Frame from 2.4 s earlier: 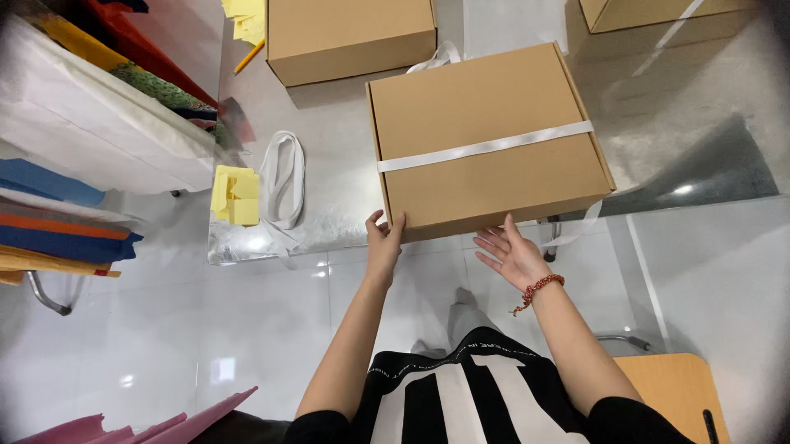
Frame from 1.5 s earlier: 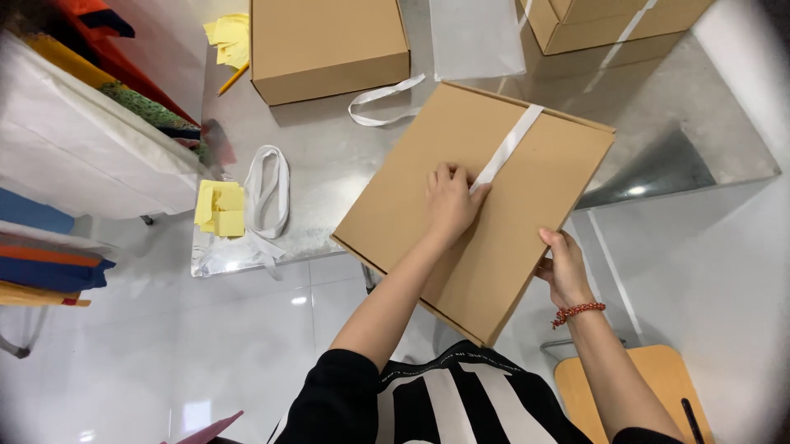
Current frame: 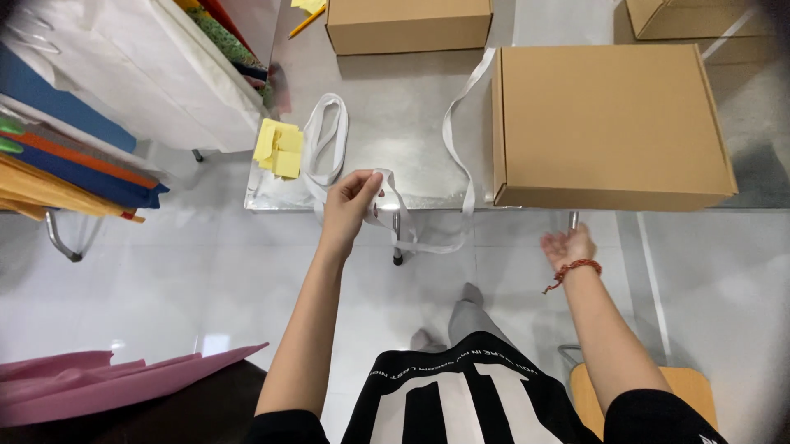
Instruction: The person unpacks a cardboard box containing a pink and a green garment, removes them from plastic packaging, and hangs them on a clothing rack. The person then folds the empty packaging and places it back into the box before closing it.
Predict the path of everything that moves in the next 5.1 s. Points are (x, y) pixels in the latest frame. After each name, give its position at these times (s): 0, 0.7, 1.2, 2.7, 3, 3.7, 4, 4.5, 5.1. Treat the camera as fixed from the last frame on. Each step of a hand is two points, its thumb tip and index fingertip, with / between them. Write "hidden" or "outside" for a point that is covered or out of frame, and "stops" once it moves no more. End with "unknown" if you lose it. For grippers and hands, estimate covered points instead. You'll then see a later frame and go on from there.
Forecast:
white ribbon: (432, 244) (422, 372) outside outside outside outside outside outside outside
left hand: (379, 175)/(384, 176) (321, 379)/(327, 371) outside outside outside outside outside outside outside
right hand: (577, 220)/(564, 229) (434, 363)/(437, 351) outside outside outside outside outside outside outside

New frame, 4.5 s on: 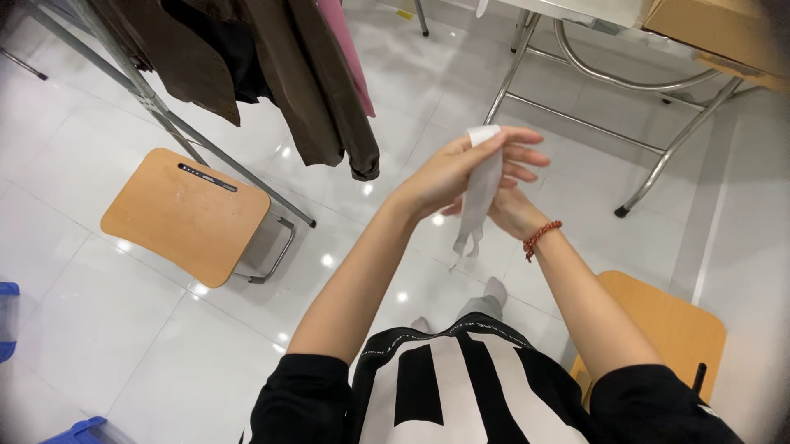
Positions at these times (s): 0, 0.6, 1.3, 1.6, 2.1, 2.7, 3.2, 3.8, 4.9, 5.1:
brown cardboard mailer box: (722, 27) (722, 27) (722, 27) (722, 27) (722, 27) (722, 27) (757, 11) outside outside outside
white ribbon: (481, 185) (484, 173) (518, 73) (543, 3) outside outside stops
left hand: (504, 131)/(540, 136) (419, 111)/(465, 122) (504, 86)/(494, 104) (527, 14)/(523, 15) outside outside outside outside outside outside
right hand: (468, 173)/(449, 181) (492, 207)/(479, 196) (561, 2)/(551, 9) outside outside outside outside outside outside outside

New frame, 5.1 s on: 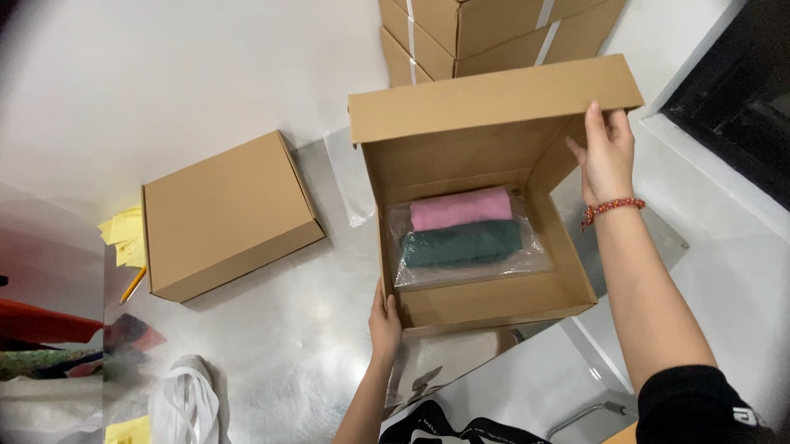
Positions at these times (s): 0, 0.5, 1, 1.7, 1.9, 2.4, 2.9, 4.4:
brown cardboard mailer box: (479, 228) (471, 221) (459, 244) stops
clear plastic bag: (469, 243) (469, 243) (451, 254) (460, 220) (463, 221) (464, 333) (479, 369) (472, 395)
dark green garment: (462, 244) (462, 244) (462, 244) (455, 271) (453, 282) (444, 320) outside outside
pink garment: (460, 208) (460, 208) (460, 208) (463, 203) (460, 217) (454, 255) (449, 275) (449, 275)
left hand: (388, 296)/(380, 277) (380, 315)/(368, 289) (399, 302)/(411, 266) (375, 206)/(353, 184) (368, 193)/(360, 170) (356, 377)/(351, 351) outside outside
right hand: (594, 105)/(591, 105) (491, 105)/(517, 54) (511, 303)/(511, 248) (553, 205)/(557, 173) (568, 199)/(567, 186) (597, 364)/(577, 337) outside/(545, 443) outside

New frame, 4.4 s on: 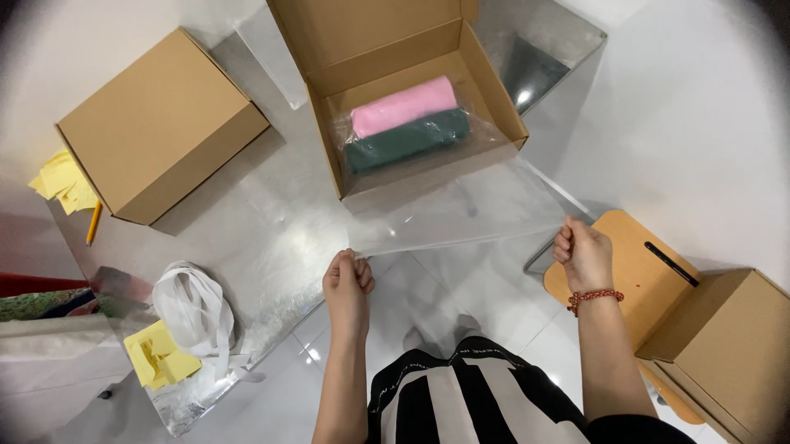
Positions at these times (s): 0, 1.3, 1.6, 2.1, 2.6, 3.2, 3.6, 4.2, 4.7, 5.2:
clear plastic bag: (444, 179) (441, 189) (434, 188) (454, 162) (443, 163) (461, 153) (431, 177) (425, 180) (424, 174) (428, 162)
dark green garment: (407, 141) (407, 141) (407, 141) (407, 141) (407, 141) (374, 119) (395, 141) (531, 221) (249, 222) (264, 239)
left hand: (352, 252)/(354, 269) (394, 255)/(394, 235) (398, 232)/(384, 234) (384, 144)/(374, 157) (387, 187)/(374, 199) (362, 181)/(359, 185) (371, 195)/(342, 181) (394, 223)/(392, 211) (394, 250)/(392, 240) (404, 248)/(393, 233)
right hand: (566, 216)/(567, 236) (574, 195)/(570, 221) (543, 199)/(542, 218) (452, 219)/(462, 219) (389, 150)/(392, 128) (413, 111)/(414, 91) (434, 153)/(431, 129) (596, 199)/(531, 176) (259, 202)/(252, 180) (286, 257)/(276, 237)

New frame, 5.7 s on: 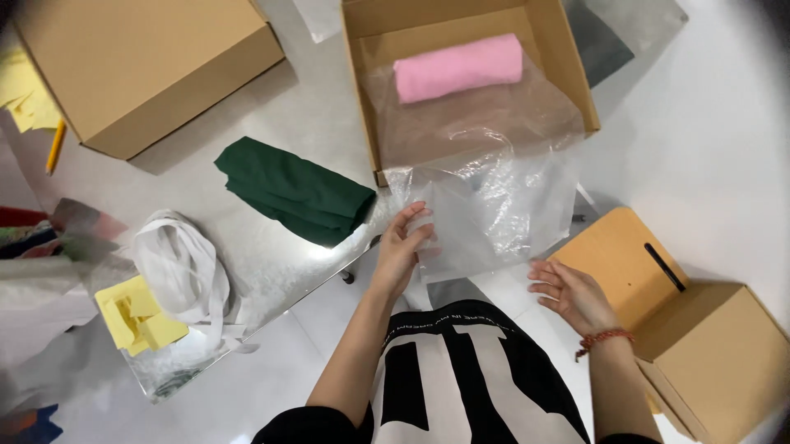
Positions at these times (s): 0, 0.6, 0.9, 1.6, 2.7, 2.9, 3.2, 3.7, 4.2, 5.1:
clear plastic bag: (479, 166) (484, 165) (489, 165) (486, 169) (507, 153) (512, 162) (509, 172) (501, 109) (494, 89) (445, 71)
pink garment: (458, 68) (458, 68) (458, 68) (458, 68) (458, 68) (458, 68) (457, 77) (447, 6) (490, 19) outside
left hand: (433, 227)/(425, 206) (441, 241)/(432, 218) (529, 280)/(526, 258) (527, 270)/(527, 259) (588, 209)/(584, 206) (583, 172)/(576, 170) (471, 89)/(468, 97) outside/(345, 44) (306, 3)/(326, 2) (264, 72)/(261, 53)
right hand: (553, 261)/(535, 265) (562, 231)/(544, 253) (566, 225)/(553, 253) (560, 231)/(561, 252) (525, 190)/(515, 166) (476, 105)/(472, 66) (464, 91)/(445, 66) (457, 12)/outside (505, 23)/(487, 2) (678, 36)/outside

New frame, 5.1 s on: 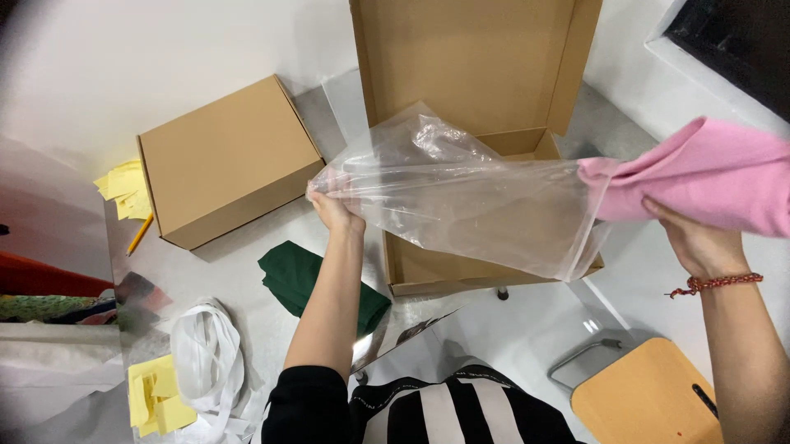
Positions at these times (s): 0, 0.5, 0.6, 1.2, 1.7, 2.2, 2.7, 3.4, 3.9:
pink garment: (697, 179) (690, 226) (680, 245) (625, 361) outside outside outside outside outside
left hand: (309, 195)/(310, 180) (348, 223)/(318, 230) (352, 234)/(319, 237) (426, 301)/(403, 278) outside outside outside outside outside
right hand: (646, 205)/(677, 157) (636, 248)/(667, 217) (627, 273)/(666, 236) (688, 348)/(632, 316) (652, 437)/(612, 405) outside outside outside outside

